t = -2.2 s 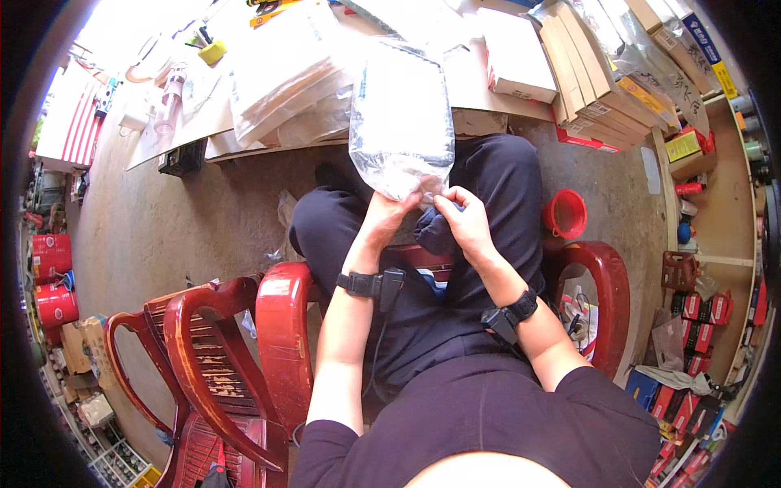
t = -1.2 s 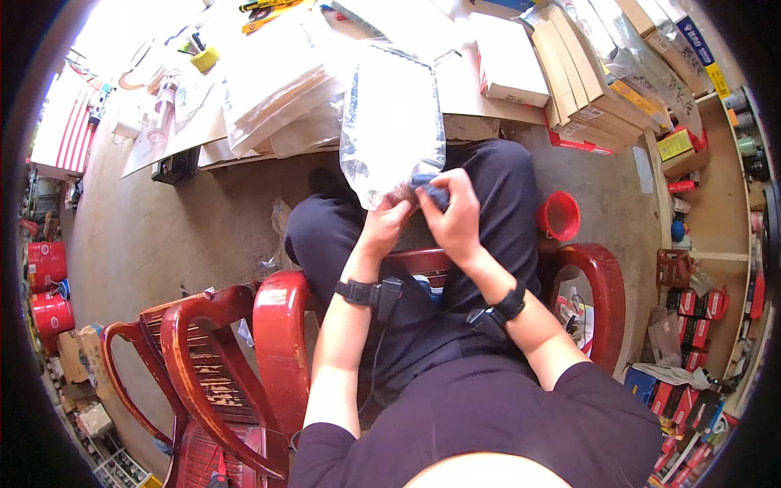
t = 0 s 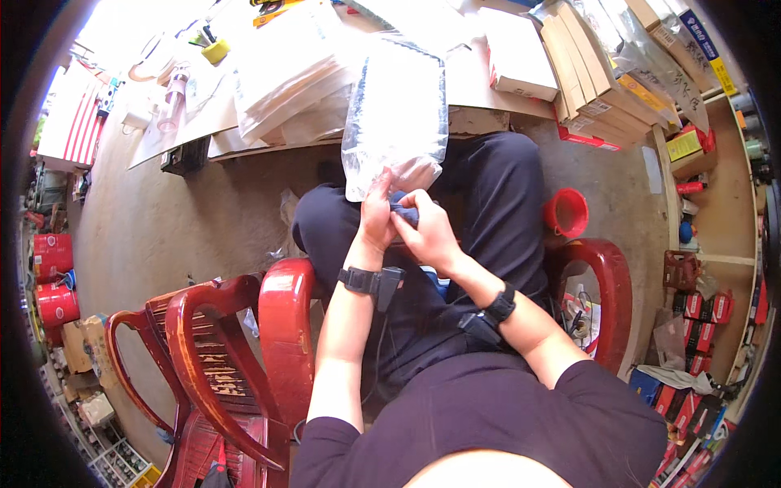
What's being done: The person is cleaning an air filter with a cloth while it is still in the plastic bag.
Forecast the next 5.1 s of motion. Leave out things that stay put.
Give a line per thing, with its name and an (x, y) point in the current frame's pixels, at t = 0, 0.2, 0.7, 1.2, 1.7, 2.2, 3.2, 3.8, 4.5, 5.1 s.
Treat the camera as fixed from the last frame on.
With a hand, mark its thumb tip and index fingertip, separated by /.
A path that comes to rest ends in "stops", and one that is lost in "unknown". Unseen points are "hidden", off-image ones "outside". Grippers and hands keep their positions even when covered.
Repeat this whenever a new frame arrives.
dark blue cloth: (404, 211) (435, 220) (420, 192) (453, 188) (418, 219) (407, 208) (427, 215) (428, 194) (433, 185) (468, 145)
white air filter in plastic bag: (398, 113) (397, 114) (395, 115) (393, 114) (394, 117) (399, 113) (397, 117) (379, 113) (404, 103) (397, 97)
left hand: (386, 167)/(405, 162) (388, 166)/(411, 153) (386, 171)/(414, 162) (384, 168)/(409, 157) (384, 170)/(406, 161) (389, 172)/(409, 160) (398, 176)/(401, 163) (374, 171)/(378, 161) (408, 181)/(379, 157) (312, 126)/(317, 123)
right hand: (395, 216)/(405, 205) (434, 192)/(436, 189) (411, 189)/(420, 180) (448, 160)/(450, 157) (411, 218)/(417, 212) (397, 208)/(403, 205) (413, 208)/(417, 208) (419, 162)/(416, 166) (429, 151)/(424, 154) (463, 143)/(463, 127)

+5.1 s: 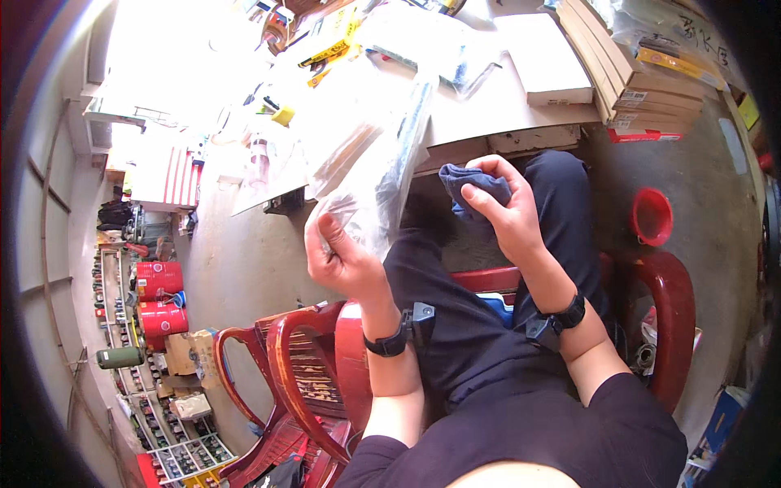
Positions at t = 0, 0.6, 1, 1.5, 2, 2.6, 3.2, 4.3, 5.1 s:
dark blue cloth: (472, 190) (397, 194) (366, 226) (393, 214) (458, 210) (435, 210) (451, 215) (421, 230) (456, 188)
white air filter in plastic bag: (390, 168) (410, 178) (435, 191) (408, 265) (449, 199) (410, 268) (413, 273) (453, 197) (426, 250)
left hand: (323, 214)/(334, 204) (312, 228)/(323, 222) (336, 217)/(346, 218) (359, 225)/(368, 222) (361, 224)/(372, 218) (341, 234)/(363, 226) (342, 236)/(372, 229) (383, 225)/(389, 211) (391, 230)/(408, 213)
right hand: (464, 190)/(467, 173) (388, 239)/(365, 225) (396, 248)/(375, 227) (414, 237)/(399, 219) (407, 247)/(392, 226) (438, 216)/(434, 198) (424, 234)/(426, 226) (405, 231)/(412, 208) (460, 137)/(463, 130)

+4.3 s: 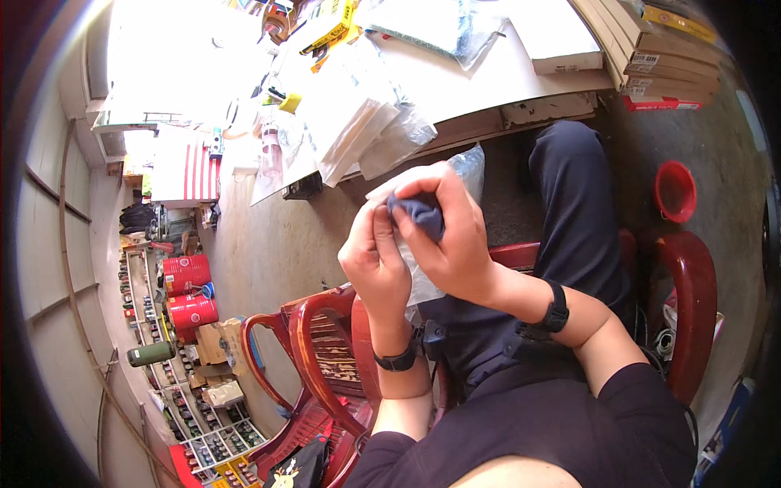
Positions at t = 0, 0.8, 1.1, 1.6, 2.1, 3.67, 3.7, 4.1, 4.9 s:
dark blue cloth: (419, 213) (457, 167) (418, 198) (441, 274) (443, 197) (426, 214) (427, 228) (408, 176) (437, 251)
white air filter in plastic bag: (454, 177) (428, 233) (465, 166) (419, 195) (407, 233) (454, 173) (445, 173) (472, 168) (415, 189)
left hand: (382, 210)/(389, 194) (390, 215)/(408, 195) (370, 208)/(393, 188) (334, 212)/(356, 192) (347, 215)/(369, 203) (376, 195)/(395, 180) (373, 196)/(392, 180) (384, 210)/(406, 190) (357, 214)/(379, 189)
right hand: (403, 215)/(408, 192) (457, 113)/(461, 106) (402, 197)/(408, 174) (428, 277)/(430, 262) (420, 215)/(405, 187) (417, 228)/(421, 200) (421, 235)/(424, 207) (401, 192)/(405, 169) (431, 256)/(432, 231)

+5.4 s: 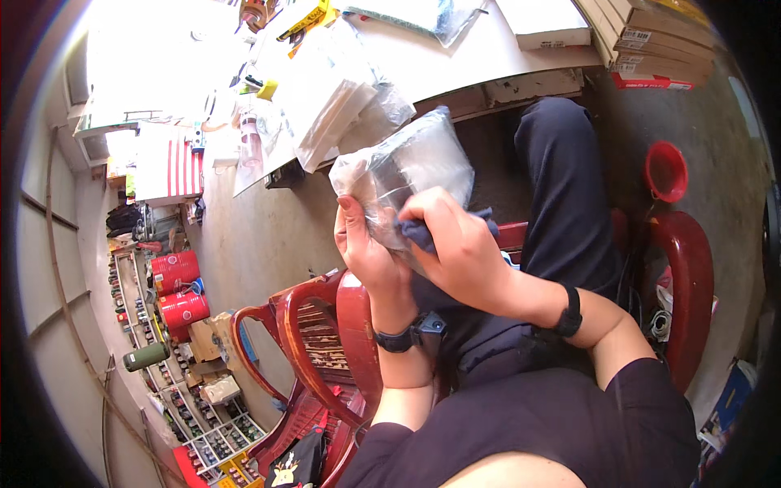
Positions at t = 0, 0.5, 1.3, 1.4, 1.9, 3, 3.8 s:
dark blue cloth: (421, 232) (440, 268) (471, 226) (466, 234) (484, 222) (403, 280) (363, 238)
white air filter in plastic bag: (412, 168) (403, 182) (382, 199) (382, 200) (383, 223) (390, 200) hidden
left hand: (340, 197)/(361, 170) (322, 188)/(344, 161) (354, 207)/(302, 175) (342, 208)/(301, 187) (317, 218)/(321, 204) (414, 284)/(402, 263) unknown
right hand: (414, 238)/(413, 214) (438, 273)/(430, 256) (453, 227)/(455, 206) (450, 232)/(451, 210) (458, 187)/(462, 176) (390, 311)/(382, 287) (369, 272)/(332, 237)

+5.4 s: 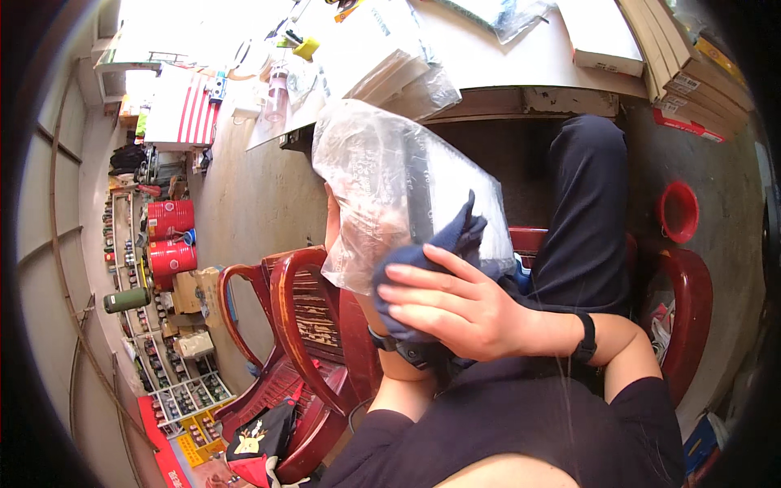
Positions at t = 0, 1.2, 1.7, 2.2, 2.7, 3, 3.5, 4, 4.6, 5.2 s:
dark blue cloth: (427, 271) (563, 254) (490, 87) (474, 68) (528, 64) (520, 68) (530, 111) (571, 26) (462, 129) (315, 158)
white air filter in plastic bag: (415, 195) (333, 273) (361, 79) (329, 82) (340, 63) stops
stained black-edged air filter in plastic bag: (482, 12) (482, 12) (482, 12) (482, 12) (482, 12) outside outside (492, 3) (375, 112) (301, 178)
left hand: (344, 205)/(377, 180) (432, 275)/(448, 264) (387, 212)/(388, 209) (392, 140)/(395, 136) (431, 136)/(443, 129) (436, 132)/(449, 126) (470, 95)/(487, 97) (482, 106)/(485, 94) (404, 234)/(395, 212) (343, 267)/(339, 247)
right hand: (429, 316)/(402, 304) (540, 181)/(501, 191) (433, 42)/(451, 39) (439, 27)/(446, 26) (514, 21)/(538, 29) (507, 30)/(519, 33) (495, 97)/(487, 101) (606, 4)/outside (466, 168)/(447, 124) (332, 226)/(325, 155)

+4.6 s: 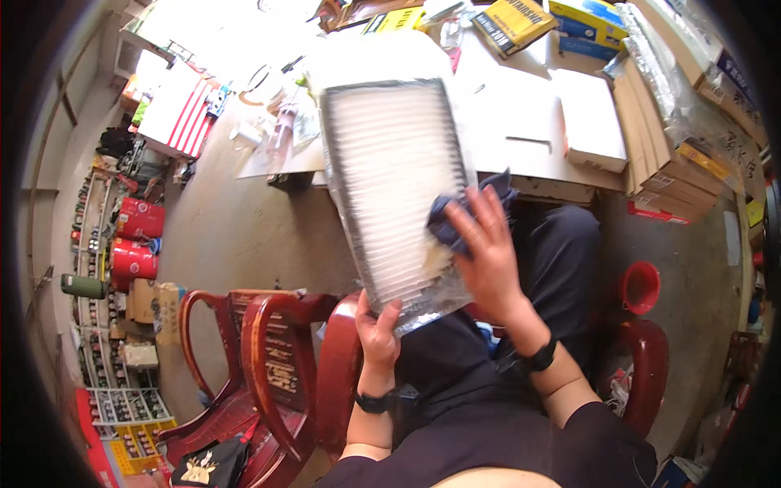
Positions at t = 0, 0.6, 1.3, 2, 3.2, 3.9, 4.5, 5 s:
dark blue cloth: (464, 216) (352, 228) (388, 215) (312, 305) (348, 235) (349, 245) (360, 247) (413, 280)
stained black-edged air filter in plastic bag: (397, 189) (314, 233) (306, 251) (308, 274) (316, 292) (331, 296) (313, 290) (307, 297)
left hand: (395, 301)/(388, 279) (333, 323)/(330, 302) (345, 343)/(338, 304) (337, 322)/(330, 293) (363, 337)/(353, 309) (365, 335)/(357, 308) (307, 319)/(320, 300) (286, 327)/(325, 302)
right hand: (460, 250)/(453, 210) (354, 291)/(362, 227) (391, 239)/(404, 212) (325, 336)/(301, 287) (371, 242)/(360, 207) (374, 251)/(355, 228) (362, 268)/(353, 233) (410, 280)/(391, 260)

